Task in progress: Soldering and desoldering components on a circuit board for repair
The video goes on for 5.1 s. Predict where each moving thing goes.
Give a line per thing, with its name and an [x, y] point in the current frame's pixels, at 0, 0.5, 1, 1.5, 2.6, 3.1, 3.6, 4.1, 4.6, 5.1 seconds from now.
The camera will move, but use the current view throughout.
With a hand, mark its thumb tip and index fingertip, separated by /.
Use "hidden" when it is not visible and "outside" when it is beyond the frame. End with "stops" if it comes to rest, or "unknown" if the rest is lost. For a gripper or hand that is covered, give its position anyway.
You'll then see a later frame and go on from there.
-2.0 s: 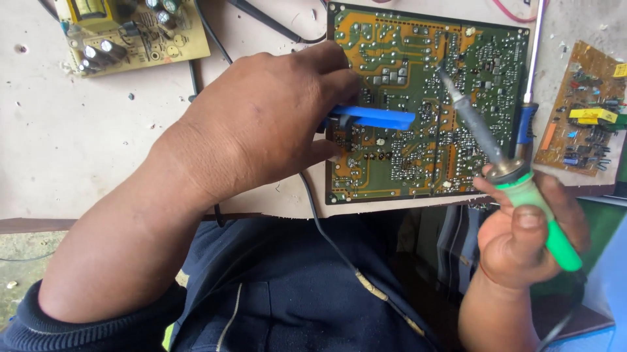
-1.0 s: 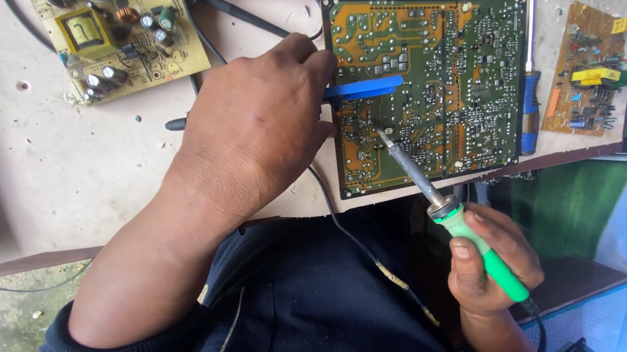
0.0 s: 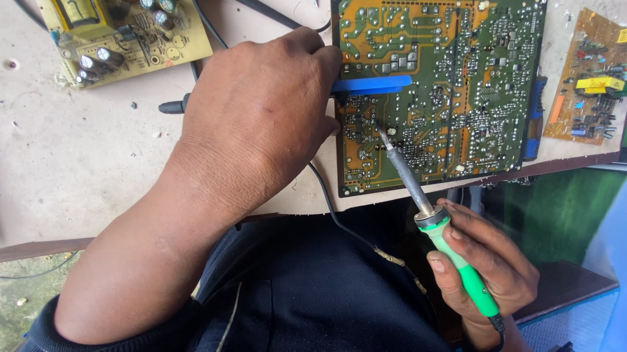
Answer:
blue and silver desoldering pump: [338, 88] [342, 90] [343, 89] [342, 88] [339, 87] [320, 5] [335, 71] [341, 37] [356, 44] [384, 91]
left hand: [330, 118]/[317, 78] [315, 97]/[317, 87] [310, 94]/[312, 90] [306, 90]/[313, 90] [314, 104]/[310, 88] [350, 24]/[308, 36] outside/[319, 11] [382, 30]/[367, 20] [395, 39]/[382, 34] [411, 109]/[413, 83]
right hand: [434, 252]/[448, 232] [426, 256]/[438, 238] [432, 254]/[447, 233] [426, 253]/[439, 235] [428, 246]/[442, 233] [426, 245]/[442, 231] stops

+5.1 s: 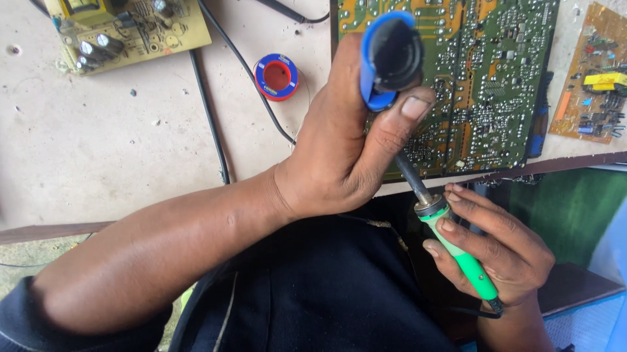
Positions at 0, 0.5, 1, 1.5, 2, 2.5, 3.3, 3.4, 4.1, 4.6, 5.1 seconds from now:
green-handled soldering iron: [432, 208] [544, 177] [507, 168] [484, 173] [486, 178] [505, 167] [505, 180] [504, 181] [486, 184] [467, 182] [466, 191]
blue and silver desoldering pump: [384, 83] [278, 55] [260, 66] [320, 3] [318, 38] [282, 45] [300, 145] [300, 164] [335, 99] [346, 104] [346, 104]
solder wire on red and blue spool: [276, 76] [276, 76] [276, 76] [276, 76] [276, 76] [276, 76] [276, 76] [276, 76] [276, 66] [275, 59] [278, 60]
left hand: [411, 101]/[414, 75] outside/[221, 14] outside/[205, 9] [375, 16]/[365, 12] [328, 81]/[318, 41] [289, 84]/[325, 58] [305, 147]/[320, 138] [301, 167]/[321, 155] [357, 108]/[368, 87] [362, 115]/[354, 86] [364, 119]/[349, 91]
right hand: [428, 237]/[444, 224] [555, 220]/[579, 193] [529, 205]/[538, 177] [516, 201]/[516, 171] [518, 205]/[519, 173] [535, 197]/[537, 168] [533, 213]/[537, 183] [532, 214]/[535, 183] [512, 217]/[517, 186] [495, 214]/[505, 181] [489, 222]/[500, 193]

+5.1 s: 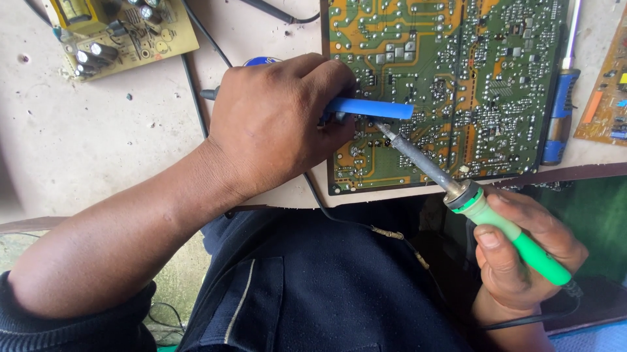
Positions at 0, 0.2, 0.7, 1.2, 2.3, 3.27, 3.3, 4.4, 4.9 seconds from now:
green-handled soldering iron: [465, 198] [458, 202] [451, 207] [449, 208] [438, 211] [429, 211] stops
blue and silver desoldering pump: [331, 106] [333, 106] [335, 106] [342, 105] [300, 55] [210, 22] [248, 119] [312, 68] [308, 63]
solder wire on red and blue spool: [261, 62] [261, 61] [262, 62] [261, 60] hidden [239, 83] stops
left hand: [350, 121]/[334, 92] [351, 121]/[332, 95] [349, 119]/[333, 96] [352, 120]/[336, 98] [327, 60]/[309, 52] [326, 73]/[286, 58] [326, 75]/[286, 60] [356, 56]/[336, 28] [350, 50]/[328, 21]
right hand: [488, 232]/[503, 201] [478, 235]/[492, 210] [469, 240]/[483, 215] [465, 238]/[480, 216] [444, 243]/[464, 224] [431, 243]/[450, 225] stops

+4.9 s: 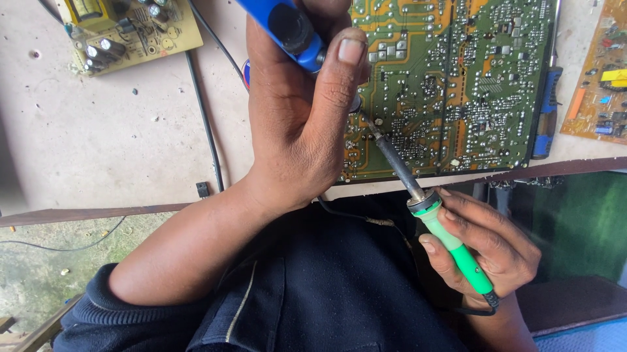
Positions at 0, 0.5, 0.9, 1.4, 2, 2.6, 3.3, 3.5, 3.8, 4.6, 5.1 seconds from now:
green-handled soldering iron: [424, 203] [425, 203] [424, 204] [460, 203] [538, 169] [480, 169] [467, 175] stops
blue and silver desoldering pump: [312, 57] [316, 57] [339, 80] [301, 64] [135, 74] [245, 3] [327, 59] [326, 45] [326, 10] [311, 24] [312, 27]
left hand: [350, 45]/[330, 18] [354, 48]/[333, 16] [380, 72]/[376, 50] [341, 66]/[329, 13] [64, 9]/[170, 38] outside/[266, 27] [338, 115]/[344, 36] [329, 65]/[328, 37] [306, 20]/[308, 9] [323, 36]/[320, 12] [322, 40]/[320, 12]
right hand: [426, 234]/[443, 215] [425, 235]/[443, 216] [426, 234]/[442, 216] [478, 240]/[495, 220] [556, 210]/[570, 179] [503, 203]/[513, 173] [480, 206]/[494, 183] [481, 206]/[495, 183] [484, 207]/[498, 180] [479, 204]/[496, 180] [472, 206]/[491, 183]

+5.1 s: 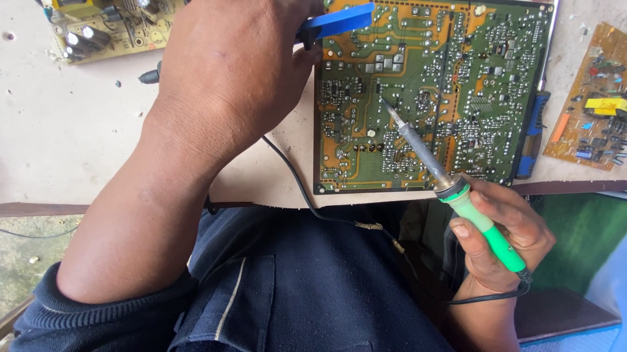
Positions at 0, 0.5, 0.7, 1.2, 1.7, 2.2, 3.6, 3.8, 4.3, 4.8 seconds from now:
green-handled soldering iron: [453, 190] [451, 191] [450, 192] [445, 197] [443, 195] [442, 195] [463, 199] [574, 184] [522, 126] [523, 169]
blue and silver desoldering pump: [309, 31] [309, 31] [308, 32] [310, 32] [298, 23] [316, 75] [339, 29] [352, 42] [363, 60] [332, 46]
left hand: [318, 45]/[317, 16] [312, 43]/[316, 21] [320, 42]/[317, 19] [318, 42]/[310, 23] [324, 47]/[294, 21] outside/[319, 36] outside outside outside outside
right hand: [456, 221]/[476, 200] [453, 224]/[474, 202] [451, 225]/[473, 203] [446, 227]/[467, 207] [443, 224]/[463, 205] [442, 225]/[462, 206] [467, 257]/[486, 217] [554, 241]/[575, 220] [436, 164]/[491, 194] [466, 218]/[508, 229]

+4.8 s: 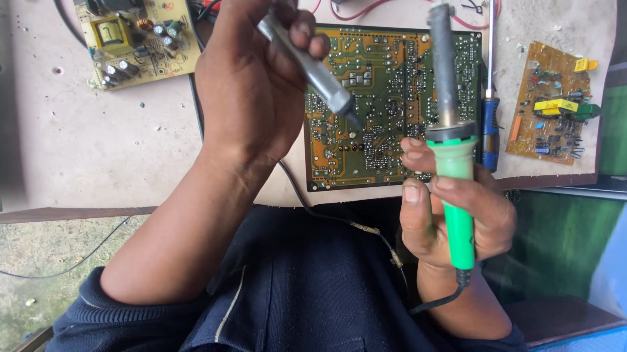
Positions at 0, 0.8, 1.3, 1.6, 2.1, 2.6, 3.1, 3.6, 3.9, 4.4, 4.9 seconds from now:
green-handled soldering iron: [452, 137] [490, 134] [481, 138] [470, 137] [458, 169] [435, 179] [432, 180] [423, 183] stops
blue and silver desoldering pump: [302, 57] [304, 67] [285, 91] [290, 74] [276, 46] [264, 50] [268, 48] [296, 53] [325, 62] [338, 71] [337, 62]
left hand: outside/[275, 12] [289, 17]/[312, 57] outside/[225, 29] outside/[243, 19] [259, 0]/[276, 33] [220, 41]/[228, 37] [242, 15]/[256, 41] [281, 11]/[290, 47] [315, 17]/[310, 30] [341, 26]/[328, 31] [364, 55]/[354, 34]
right hand: [420, 183]/[448, 183] [439, 185]/[478, 182] [432, 189]/[468, 188] [421, 185]/[462, 187] [495, 200]/[482, 165] [467, 201]/[454, 171] [457, 204]/[451, 178] [449, 207]/[442, 183] stops

